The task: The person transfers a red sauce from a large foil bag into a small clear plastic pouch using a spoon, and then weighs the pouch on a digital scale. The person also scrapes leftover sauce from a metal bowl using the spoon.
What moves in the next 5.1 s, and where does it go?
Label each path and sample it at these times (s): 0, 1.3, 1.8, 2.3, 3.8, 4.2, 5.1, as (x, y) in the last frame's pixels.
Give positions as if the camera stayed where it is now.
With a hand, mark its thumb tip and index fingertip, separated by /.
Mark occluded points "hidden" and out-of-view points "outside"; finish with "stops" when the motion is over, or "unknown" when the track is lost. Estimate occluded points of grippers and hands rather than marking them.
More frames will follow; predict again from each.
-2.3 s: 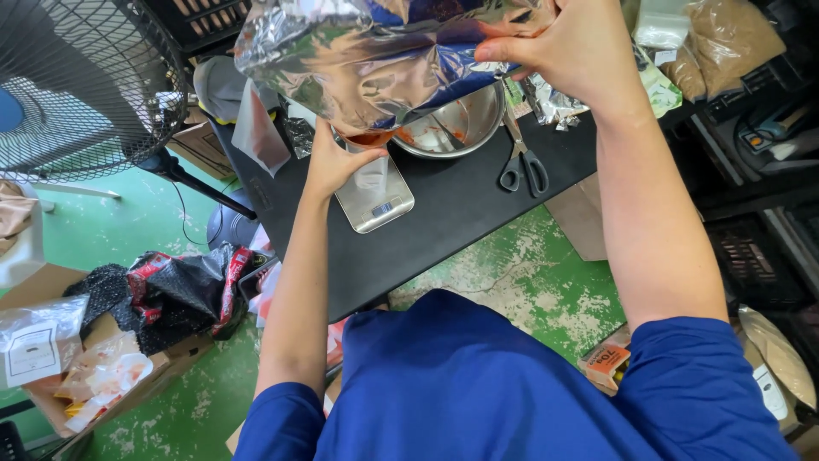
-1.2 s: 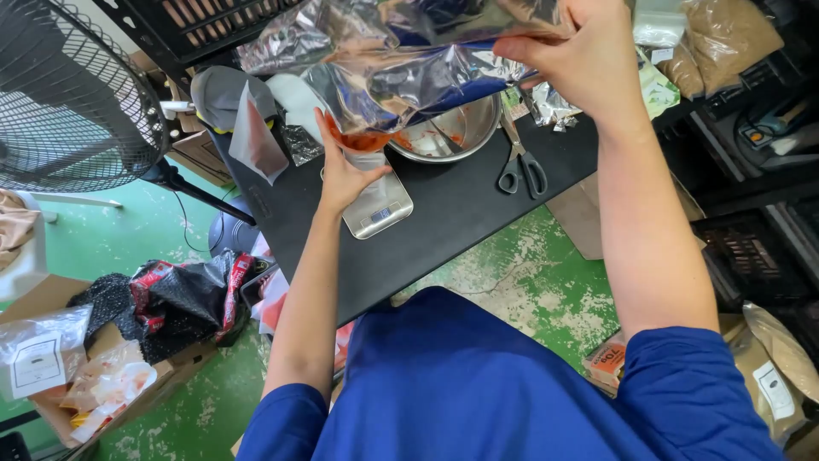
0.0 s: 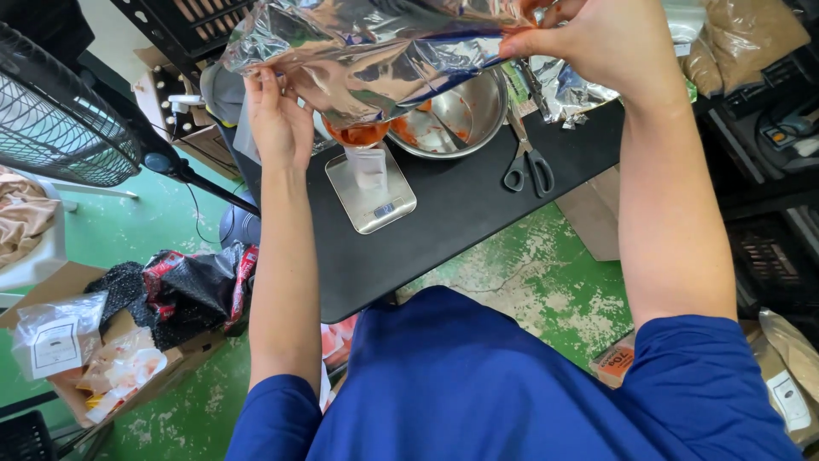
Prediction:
large silver foil bag: (377, 51) (379, 61) (367, 64) (364, 57) (361, 43) (355, 44) (320, 47)
left hand: (267, 72)/(265, 60) (273, 80)/(274, 83) (295, 63)/outside outside/(255, 15) outside outside/(243, 4) outside/(218, 15)

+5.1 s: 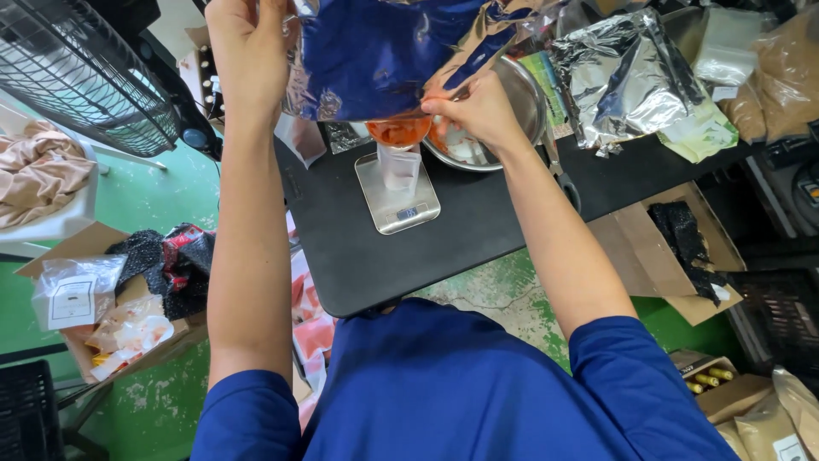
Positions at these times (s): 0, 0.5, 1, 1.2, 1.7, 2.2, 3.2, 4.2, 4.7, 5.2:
large silver foil bag: (384, 54) (394, 33) (405, 16) (363, 39) (406, 28) (618, 30) (610, 71) stops
red-stained clear plastic funnel: (399, 131) (399, 131) (399, 131) (399, 131) (399, 131) (399, 131) (399, 131) (391, 126) (337, 234) (342, 312)
small clear plastic pouch: (399, 170) (399, 170) (399, 170) (399, 170) (399, 170) (399, 170) (399, 170) (387, 239) (380, 273) (393, 311)
left hand: outside/(289, 12) outside outside (263, 17)/(249, 11) (331, 6)/(319, 12) (564, 42)/(561, 44) (433, 182)/(437, 191) (407, 163)/(377, 133) (378, 254)/(333, 241) (389, 296)/(346, 295)
right hand: (421, 104)/(425, 109) (420, 85)/(422, 90) (419, 64)/(420, 71) (410, 63)/(409, 65) (469, 27)/(485, 32) (678, 108)/(658, 121) (441, 134)/(430, 55) (438, 124)/(432, 79) (387, 267)/(347, 231) (383, 327)/(356, 315)

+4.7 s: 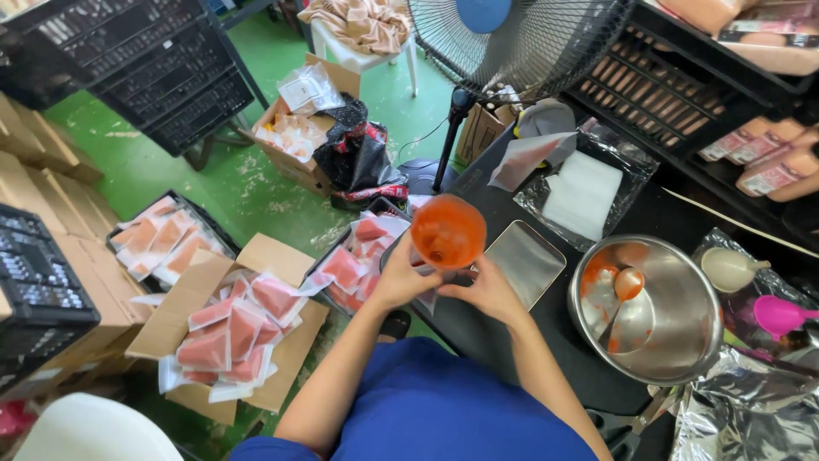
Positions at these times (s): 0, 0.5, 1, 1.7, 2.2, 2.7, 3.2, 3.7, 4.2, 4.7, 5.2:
red-stained clear plastic funnel: (448, 232) (386, 269) (417, 278) (580, 245) (576, 234) (587, 225) (581, 228) (583, 230) (579, 235) stops
small clear plastic pouch: (426, 292) (400, 319) (411, 325) (521, 281) (527, 265) (529, 266) (524, 267) (524, 270) (518, 270) stops
metal spoon: (619, 302) (619, 302) (619, 302) (624, 294) (628, 309) (666, 272) (582, 266) (580, 270) (584, 273) (582, 278) (612, 271)
left hand: (446, 277)/(438, 234) (417, 303)/(400, 266) (427, 309)/(409, 261) (550, 277)/(551, 232) (551, 279)/(548, 208) (568, 263)/(563, 175) (555, 265)/(568, 180) (556, 267)/(568, 182) (545, 268)/(571, 195) (544, 269)/(573, 202) (542, 271)/(572, 206)
right hand: (438, 292)/(450, 243) (386, 313)/(386, 285) (391, 311)/(397, 286) (596, 309)/(608, 305) (626, 336)/(632, 325) (744, 352)/(724, 333) (582, 302)/(578, 293) (585, 311)/(579, 305) (611, 324)/(603, 318) (605, 322)/(597, 318) (623, 317)/(614, 309)

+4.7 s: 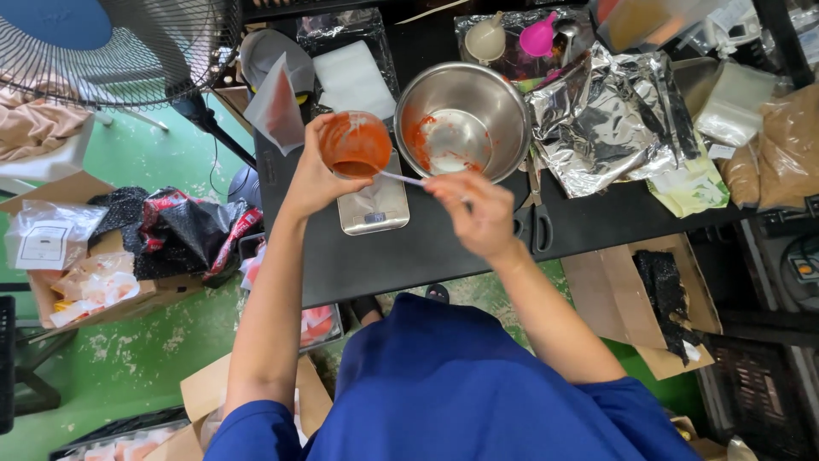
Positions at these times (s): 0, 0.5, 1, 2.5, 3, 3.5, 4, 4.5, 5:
red-stained clear plastic funnel: (354, 146) (356, 144) (360, 146) (362, 143) (363, 141) (369, 141) (362, 139) (367, 140) (373, 141)
small clear plastic pouch: (367, 199) (368, 198) (370, 199) (371, 198) (372, 193) (377, 193) (375, 192) (379, 187) (383, 191)
metal spoon: (384, 174) (392, 149) (394, 159) (390, 184) (410, 148) (393, 161) (387, 179) (413, 146) (402, 146)
left hand: (372, 182)/(332, 113) (373, 185)/(335, 117) (367, 185)/(338, 116) (370, 182)/(343, 109) (370, 181)/(345, 111) (377, 178)/(349, 106) (377, 180)/(342, 106) (373, 178)/(347, 104) (380, 181)/(355, 105)
right hand: (431, 185)/(424, 188) (436, 169)/(425, 170) (425, 182)/(416, 183) (421, 191)/(414, 194) (439, 167)/(430, 167) (419, 179)/(413, 180) (420, 192)/(412, 193) (441, 168)/(432, 169) (427, 167)/(420, 170)

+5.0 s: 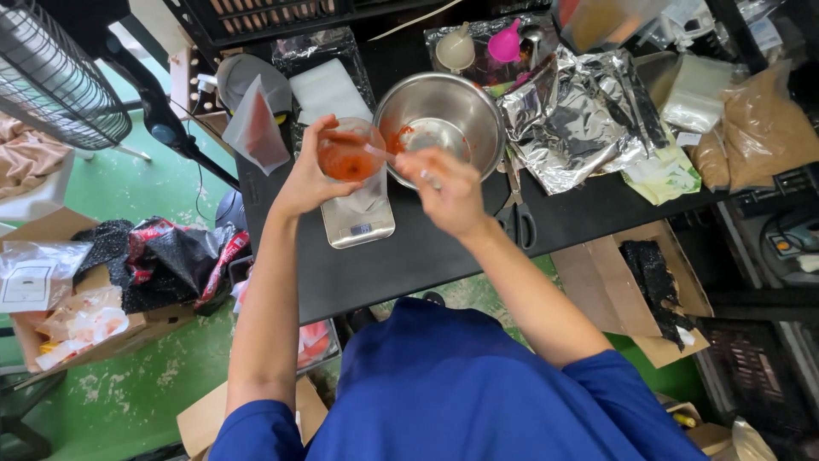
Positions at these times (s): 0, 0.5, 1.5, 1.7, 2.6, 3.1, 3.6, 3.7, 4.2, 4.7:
metal spoon: (371, 150) (364, 182) (362, 178) (363, 141) (365, 166) (385, 136) (363, 156) (368, 165) (380, 130) (370, 174)
left hand: (361, 190)/(330, 118) (368, 189)/(327, 117) (346, 185)/(329, 115) (363, 188)/(334, 119) (353, 179)/(323, 114) (354, 179)/(328, 109) (363, 173)/(329, 112) (360, 175)/(323, 112) (374, 180)/(324, 114) (378, 182)/(329, 116)
right hand: (403, 171)/(396, 174) (394, 189)/(389, 192) (399, 186)/(391, 193) (395, 170)/(386, 172) (400, 170)/(392, 172) (410, 159)/(402, 160) (397, 173)/(389, 172) (404, 173)/(397, 174) (400, 163)/(391, 162) (394, 189)/(384, 192)

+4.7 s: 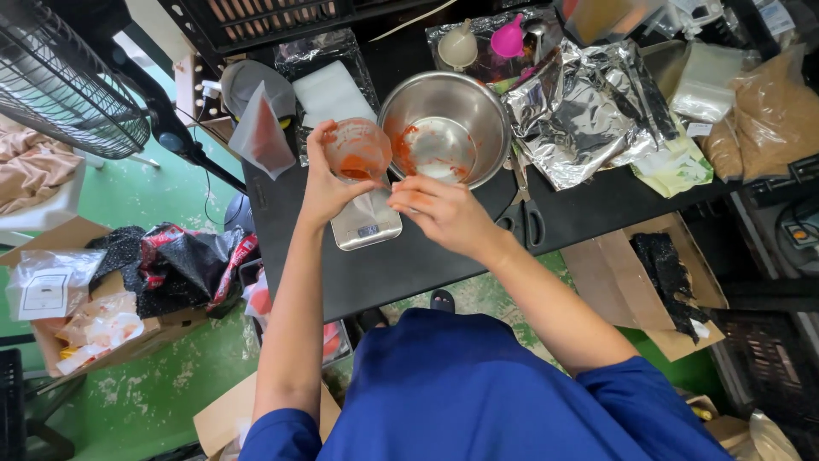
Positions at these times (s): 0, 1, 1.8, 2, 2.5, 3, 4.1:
metal spoon: (375, 181) (450, 130) (459, 138) (483, 97) (489, 92) (482, 115) (513, 129)
stainless steel bowl: (443, 132) (445, 132) (487, 102) (491, 105) (496, 111) (509, 119) (527, 137)
left hand: (383, 186)/(332, 122) (421, 182)/(387, 181) (447, 175)/(410, 147) (446, 178)/(408, 149) (444, 181)/(407, 149) (451, 187)/(417, 152) (460, 211)/(425, 172)
right hand: (399, 195)/(389, 198) (474, 128)/(468, 131) (471, 161)/(465, 155) (496, 134)/(490, 128) (515, 133)/(506, 126) (504, 164)/(494, 155) (575, 148)/(557, 149)

